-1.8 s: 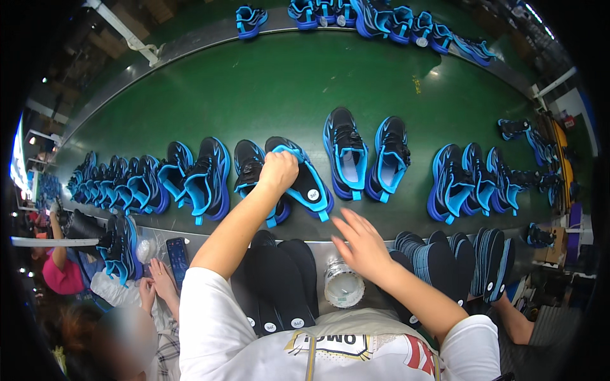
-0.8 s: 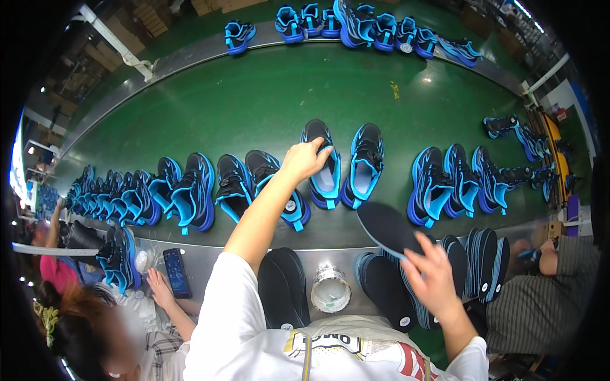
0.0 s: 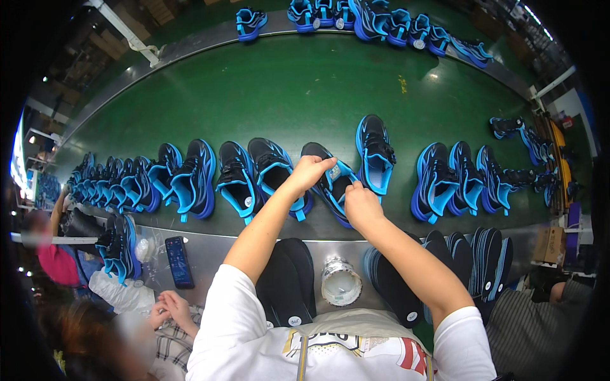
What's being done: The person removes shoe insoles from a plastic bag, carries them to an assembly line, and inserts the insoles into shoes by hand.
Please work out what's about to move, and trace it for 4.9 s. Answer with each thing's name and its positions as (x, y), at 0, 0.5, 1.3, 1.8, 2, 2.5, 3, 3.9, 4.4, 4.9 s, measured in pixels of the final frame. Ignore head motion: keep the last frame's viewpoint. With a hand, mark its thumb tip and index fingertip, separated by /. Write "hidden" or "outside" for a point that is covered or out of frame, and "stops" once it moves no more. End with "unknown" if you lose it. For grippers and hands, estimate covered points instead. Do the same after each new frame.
black and blue sneaker: (333, 183) (332, 182) (334, 183) (336, 184) (331, 185) (331, 184) (325, 175) (322, 174) stops
black insole with blue underside: (341, 189) (342, 186) (342, 184) (342, 189) (341, 191) (341, 197) (332, 189) (326, 186) stops
left hand: (336, 160)/(327, 173) (339, 163)/(325, 171) (334, 167)/(329, 161) (340, 179)/(336, 167) (335, 178)/(330, 165) (333, 182)/(330, 171) (322, 163)/(323, 146) (316, 173)/(313, 172) (308, 156)/(305, 143) (311, 160)/(309, 153)
right hand: (351, 202)/(352, 198) (341, 202)/(343, 195) (340, 200)/(339, 197) (345, 199)/(341, 193) (342, 199)/(336, 193) (353, 224)/(353, 214) (338, 213)/(341, 211) (458, 298)/(481, 266) (460, 297)/(482, 266) (463, 294)/(484, 265)

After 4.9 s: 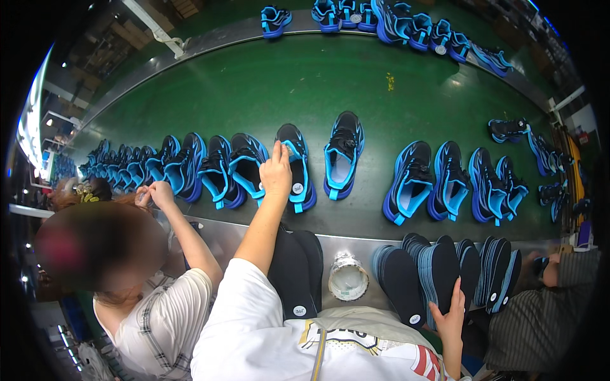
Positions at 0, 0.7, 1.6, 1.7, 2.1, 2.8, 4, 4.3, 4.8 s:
black and blue sneaker: (343, 154) (343, 154) (344, 156) (343, 157) (351, 156) (361, 173) (361, 179) (363, 179) (355, 178)
black insole with blue underside: (444, 271) (450, 272) (473, 249) (482, 223) (416, 187) (364, 177) (364, 182) (364, 181) (361, 193)
left hand: (285, 155)/(283, 148) (286, 149)/(281, 146) (338, 159)/(341, 135) (343, 156)/(346, 134) (364, 153)/(354, 139) (364, 150)/(348, 163) (359, 156)/(346, 169) (360, 152)/(345, 153) (357, 175)/(352, 162)
right hand: (433, 307)/(461, 278) (438, 307)/(465, 279) (483, 278)/(488, 261) (484, 248)/(481, 240) (420, 180)/(418, 189) (366, 192)/(371, 188) (370, 201)/(367, 195) (371, 202)/(371, 200) (373, 225)/(372, 213)

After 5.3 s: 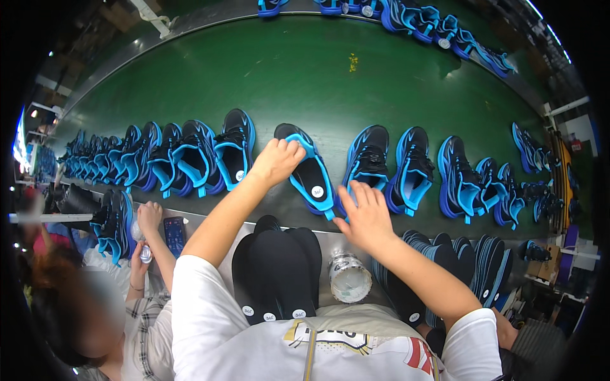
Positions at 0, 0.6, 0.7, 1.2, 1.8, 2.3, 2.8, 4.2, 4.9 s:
black and blue sneaker: (366, 167) (366, 167) (366, 167) (384, 157) (382, 173) (388, 177) (387, 177) (382, 179) (385, 184)
black insole with blue underside: (402, 292) (402, 292) (403, 276) (419, 278) (390, 179) (393, 185) (398, 184) (391, 190) (390, 190)
left hand: (292, 159)/(297, 151) (302, 144)/(298, 151) (317, 139)/(311, 148) (405, 158)/(396, 133) (392, 143)/(379, 160) (399, 152)/(386, 160) (402, 161)/(386, 157) (397, 160)/(384, 162) (395, 165)/(381, 171)
right hand: (340, 218)/(344, 194) (416, 267)/(423, 247) (410, 299)/(421, 281) (434, 313)/(451, 291) (406, 198)/(406, 194) (408, 206)/(408, 200) (405, 189)/(405, 185) (404, 213)/(410, 202) (395, 203)/(397, 200)

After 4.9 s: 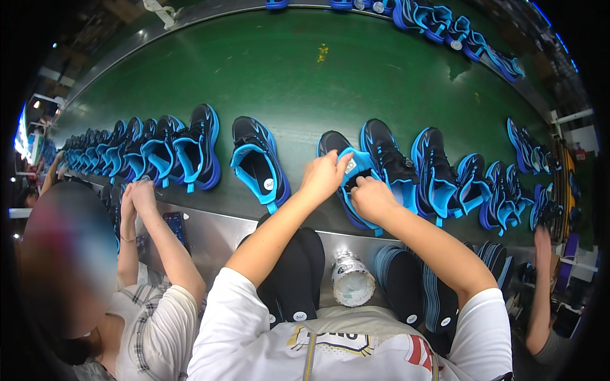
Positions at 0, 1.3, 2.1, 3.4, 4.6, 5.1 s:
black and blue sneaker: (389, 162) (389, 162) (389, 162) (389, 162) (408, 178) (430, 190)
black and blue sneaker: (435, 171) (435, 171) (435, 171) (437, 174) (471, 175) (471, 175)
black and blue sneaker: (473, 183) (473, 183) (473, 183) (477, 183) (489, 192) (489, 192)
black insole with blue underside: hidden hidden hidden (474, 271) (491, 271) (435, 196)
left hand: (351, 156)/(338, 163) (355, 155)/(341, 157) (365, 172)/(352, 159) (336, 164)/(334, 160) (414, 151)/(397, 142) (434, 163)/(421, 174)
right hand: (355, 198)/(359, 195) (347, 195)/(342, 176) (340, 188)/(338, 179) (423, 216)/(435, 200) (493, 299)/(504, 284) (445, 211)/(447, 212)

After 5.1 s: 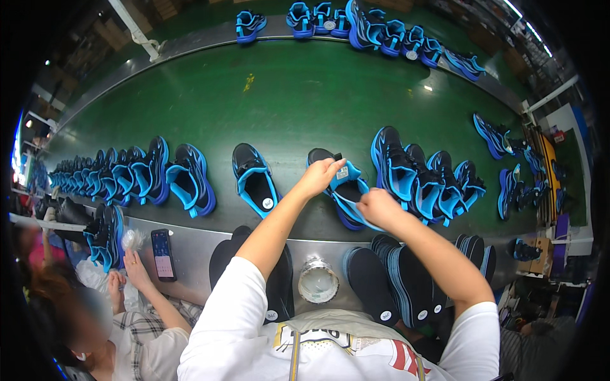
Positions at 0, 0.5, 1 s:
right hand: (359, 205)/(365, 207) (357, 222)/(365, 210) (350, 205)/(351, 202)

